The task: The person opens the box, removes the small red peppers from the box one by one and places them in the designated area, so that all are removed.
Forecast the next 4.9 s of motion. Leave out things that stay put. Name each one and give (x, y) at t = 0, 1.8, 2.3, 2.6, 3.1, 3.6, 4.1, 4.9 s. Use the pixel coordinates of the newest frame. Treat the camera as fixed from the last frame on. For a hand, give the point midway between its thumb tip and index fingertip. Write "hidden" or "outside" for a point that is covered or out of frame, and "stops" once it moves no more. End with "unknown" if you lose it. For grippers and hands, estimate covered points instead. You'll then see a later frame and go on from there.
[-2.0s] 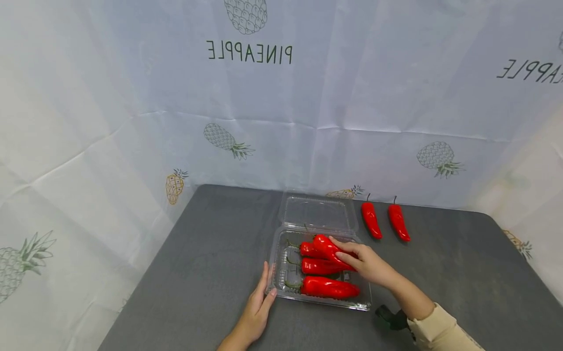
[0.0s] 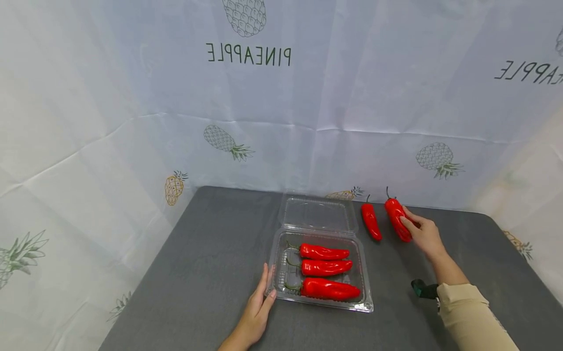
red pepper: (398, 218) (415, 220) stops
right hand: (407, 213) (426, 221) (429, 223) (430, 224) (430, 219) (421, 213) (401, 213) (369, 220)

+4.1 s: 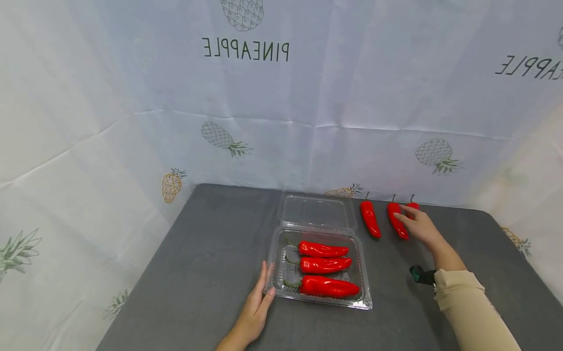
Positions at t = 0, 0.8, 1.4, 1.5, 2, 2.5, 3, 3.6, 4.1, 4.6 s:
red pepper: (330, 287) (330, 287) (330, 287) (330, 287) (330, 287) (330, 287) (328, 286) (328, 284) (332, 270) (343, 257)
right hand: (400, 210) (369, 218) (344, 243) (340, 247) (325, 276) (322, 287) (322, 292) (320, 288) (328, 273) (336, 254)

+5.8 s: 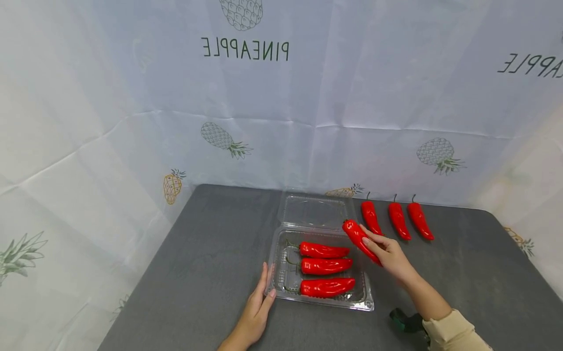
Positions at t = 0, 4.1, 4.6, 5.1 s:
red pepper: (362, 241) hidden (438, 222) (438, 222)

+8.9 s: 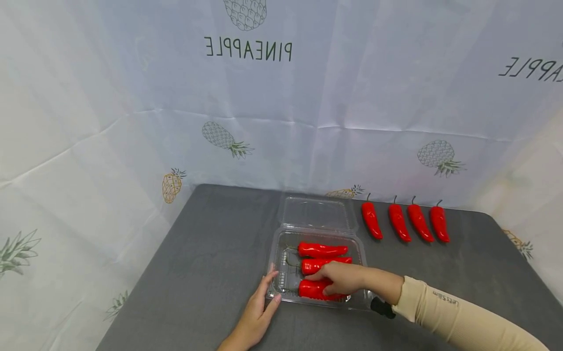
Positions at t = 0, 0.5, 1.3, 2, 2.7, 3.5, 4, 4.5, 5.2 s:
red pepper: (324, 291) (322, 285) (331, 277) (355, 263) (379, 261) (369, 271) stops
right hand: (315, 292) (312, 284) (327, 273) (352, 256) (383, 250) (373, 264) (376, 265) (376, 264) (361, 253)

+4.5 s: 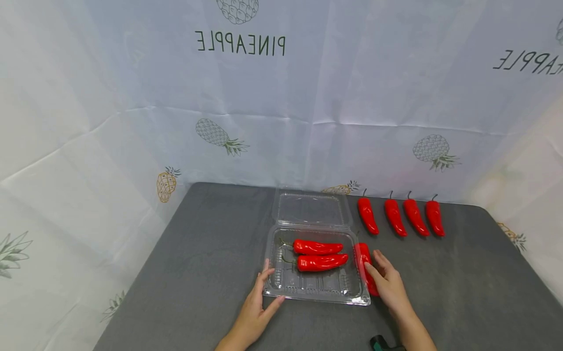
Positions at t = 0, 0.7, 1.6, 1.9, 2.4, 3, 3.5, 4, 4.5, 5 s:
red pepper: (321, 263) (321, 263) (321, 263) (320, 264) (321, 266) (320, 269) (316, 272) (319, 265) (327, 264) (336, 261)
right hand: (372, 260) (358, 249) (322, 264) (319, 266) (319, 270) (320, 278) (308, 277) (310, 264) (321, 262) (331, 258)

